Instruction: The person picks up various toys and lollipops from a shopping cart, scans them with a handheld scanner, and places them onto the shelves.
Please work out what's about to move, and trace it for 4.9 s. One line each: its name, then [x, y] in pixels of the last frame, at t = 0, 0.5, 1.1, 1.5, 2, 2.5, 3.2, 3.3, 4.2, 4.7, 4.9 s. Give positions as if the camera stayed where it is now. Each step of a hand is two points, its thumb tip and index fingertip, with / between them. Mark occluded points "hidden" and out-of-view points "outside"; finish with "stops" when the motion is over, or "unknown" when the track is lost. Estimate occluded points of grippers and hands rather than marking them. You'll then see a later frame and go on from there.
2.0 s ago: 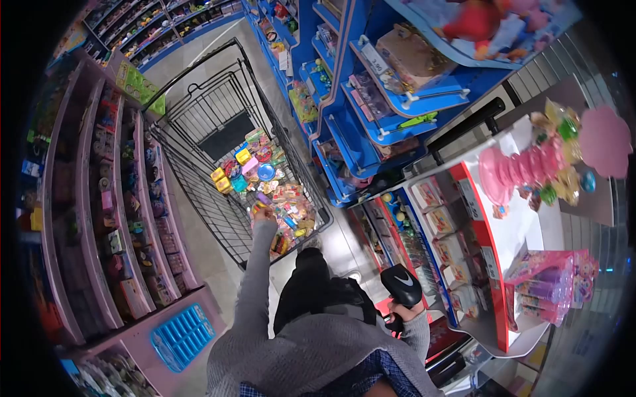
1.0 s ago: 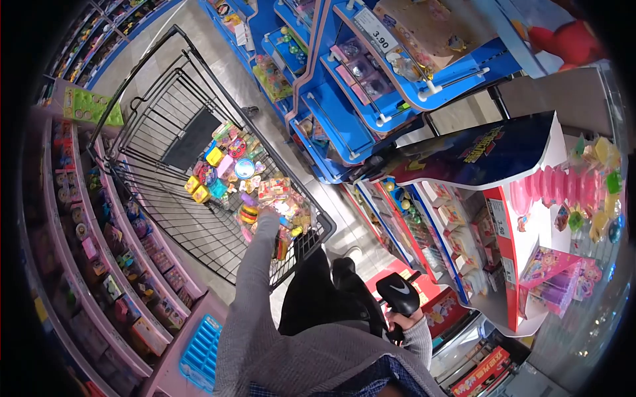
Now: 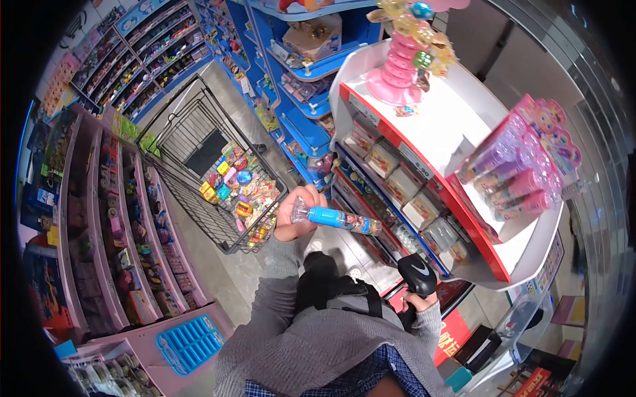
black handheld barcode scanner: [417, 277] [408, 274] [404, 268] [403, 267] [398, 270] [385, 263] [301, 209] [303, 206] [300, 208] [308, 213] [312, 214]
blue candy tube: [337, 218] [348, 220] [318, 220] [318, 222] [286, 217] [247, 208] [246, 213] [246, 214] stops
left hand: [307, 226]/[309, 204] [316, 220]/[324, 197] [297, 201]/[307, 176] [297, 201]/[305, 178] [280, 206]/[268, 202] [243, 212]/[235, 210] [244, 212]/[240, 210] [244, 216]/[242, 212] [264, 219]/[264, 215] [271, 213]/[272, 213] [263, 211]/[264, 215]
right hand: [404, 295]/[406, 285] [395, 295]/[400, 276] [393, 290]/[396, 272] [392, 288]/[396, 270] [389, 291]/[390, 273] [376, 285]/[377, 266] [291, 226]/[296, 214] [291, 224]/[296, 210] [289, 223]/[294, 212] [296, 228]/[304, 213] [299, 229]/[306, 215]

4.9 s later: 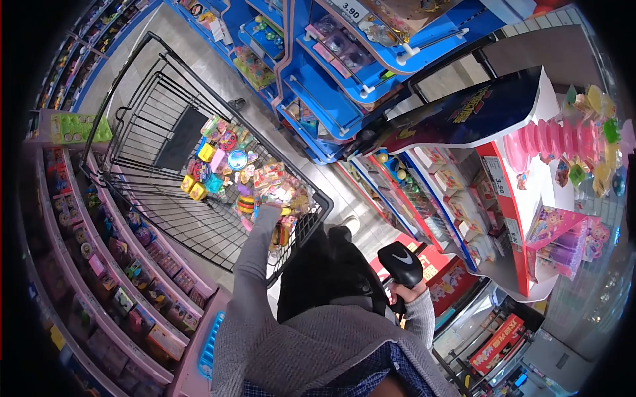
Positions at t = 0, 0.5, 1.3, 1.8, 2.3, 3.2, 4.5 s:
black handheld barcode scanner: [400, 266] [403, 262] [395, 260] [387, 259] [393, 254] [462, 289] [471, 317]
purple candy tube: [243, 190] [243, 190] [243, 190] [243, 190] [235, 181] [447, 274] [472, 278]
left hand: [278, 208]/[278, 211] [266, 210]/[266, 207] [268, 205]/[260, 204] [266, 197]/[265, 195] [239, 195]/[238, 189] [443, 291]/[450, 275] [463, 293]/[468, 273]
right hand: [391, 287]/[391, 265] [393, 284]/[393, 264] [387, 281]/[385, 262] [382, 281]/[380, 268] [389, 276]/[387, 264] [455, 305]/[455, 299] [465, 330]/[474, 317]

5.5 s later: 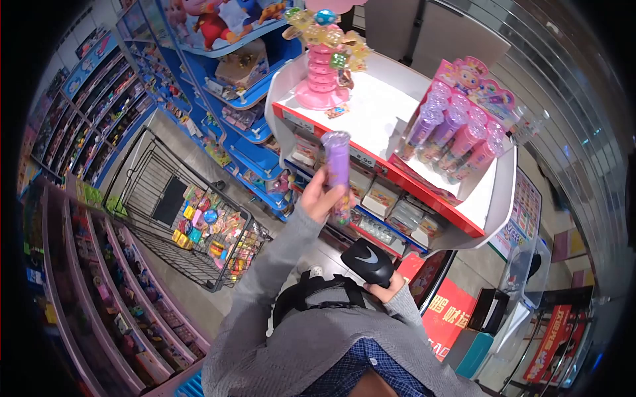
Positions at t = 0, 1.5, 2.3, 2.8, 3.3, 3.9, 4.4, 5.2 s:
black handheld barcode scanner: [368, 263] [365, 263] [366, 263] [364, 266] [377, 259] [354, 251] [279, 236] [253, 233]
purple candy tube: [339, 174] [444, 141] stops
left hand: [341, 190]/[341, 164] [454, 154]/[453, 132] [452, 148]/[456, 131] [436, 157]/[453, 127] [290, 273]/[287, 271] [288, 284]/[286, 281] [203, 234]/[200, 233] [208, 236]/[195, 240]
right hand: [367, 289]/[367, 274] [366, 287]/[368, 272] [367, 286]/[369, 272] [367, 289]/[368, 274] [375, 281]/[373, 270] [353, 271]/[350, 263] [277, 254]/[280, 248] [247, 246]/[252, 246]

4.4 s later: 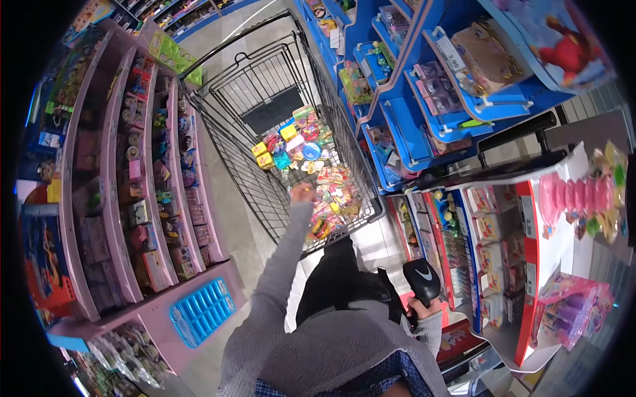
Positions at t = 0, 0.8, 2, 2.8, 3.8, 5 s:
black handheld barcode scanner: [421, 282] [399, 262] [409, 284] [422, 283] [408, 278] [401, 281]
left hand: [314, 194]/[309, 188] [304, 179]/[285, 173] [330, 202]/[311, 188] [314, 217]/[307, 214] [334, 176]/[318, 173] [329, 173]/[325, 164]
right hand: [410, 299]/[414, 293] [388, 277]/[391, 276] [397, 303]/[411, 284] [412, 303]/[423, 286] [399, 297]/[405, 286] [390, 299]/[398, 288]

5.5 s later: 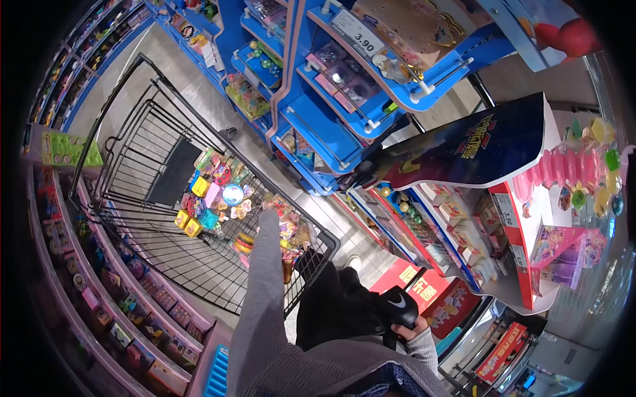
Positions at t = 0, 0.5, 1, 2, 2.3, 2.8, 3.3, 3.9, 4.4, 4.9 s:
black handheld barcode scanner: [399, 308] [398, 308] [422, 304] [485, 316] [492, 317] [509, 311] [504, 319] [500, 315] [503, 302] [504, 305]
clear square candy box: hidden [259, 224] [313, 257] [468, 324] [474, 322] [489, 319] [482, 331] [480, 333] [488, 324] [481, 316]
clear square candy box: hidden [259, 226] [311, 261] [466, 325] [470, 322] [473, 322] [468, 325] [477, 334] [486, 327] [479, 320]
left hand: [272, 208]/[270, 208] [256, 218]/[253, 220] [315, 264]/[309, 256] [470, 327]/[468, 318] [472, 324]/[469, 315] [465, 330]/[474, 315] [464, 342]/[468, 311] [474, 339]/[481, 330] [482, 348]/[495, 338] [474, 328]/[474, 306]
right hand: [394, 330]/[396, 317] [394, 329]/[396, 319] [418, 325]/[419, 316] [472, 330]/[477, 319] [477, 333]/[489, 313] [491, 329]/[501, 308] [487, 338]/[498, 316] [487, 335]/[489, 314] [487, 325]/[490, 304] [489, 323]/[495, 308]

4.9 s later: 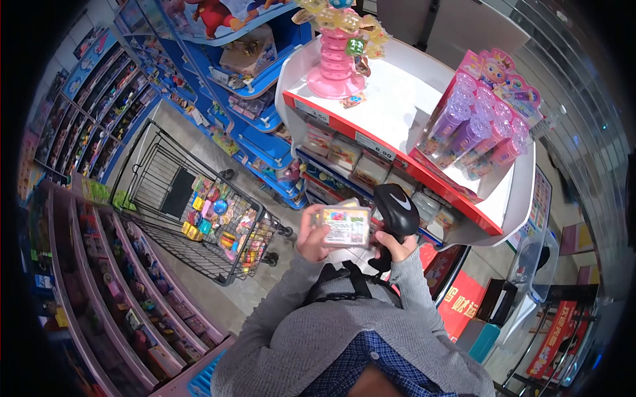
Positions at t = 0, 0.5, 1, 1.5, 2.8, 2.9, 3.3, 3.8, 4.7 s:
black handheld barcode scanner: [396, 211] [366, 238] [413, 219] [390, 220] [388, 228] [391, 223] [393, 223] [430, 221] [411, 220]
clear square candy box: [345, 220] [309, 202] [310, 213] [337, 234] [348, 253] [354, 252] [346, 237] [332, 232] [340, 236]
clear square candy box: [346, 227] [320, 212] [366, 229] [346, 242] [353, 260] [358, 256] [353, 241] [390, 234] [366, 245]
left hand: [329, 230]/[327, 207] [305, 227]/[285, 208] [297, 220]/[288, 205] [324, 229]/[322, 216] [341, 238]/[363, 239] [336, 232]/[358, 233] [333, 239]/[338, 223] [315, 227]/[316, 221] [328, 233]/[332, 229]
right hand: [378, 237]/[383, 219] [358, 266]/[359, 254] [377, 240]/[390, 224] [365, 245]/[373, 227] [357, 260]/[370, 224] [362, 256]/[373, 225] [370, 247]/[379, 225] [404, 239]/[415, 221] [383, 246]/[396, 223]

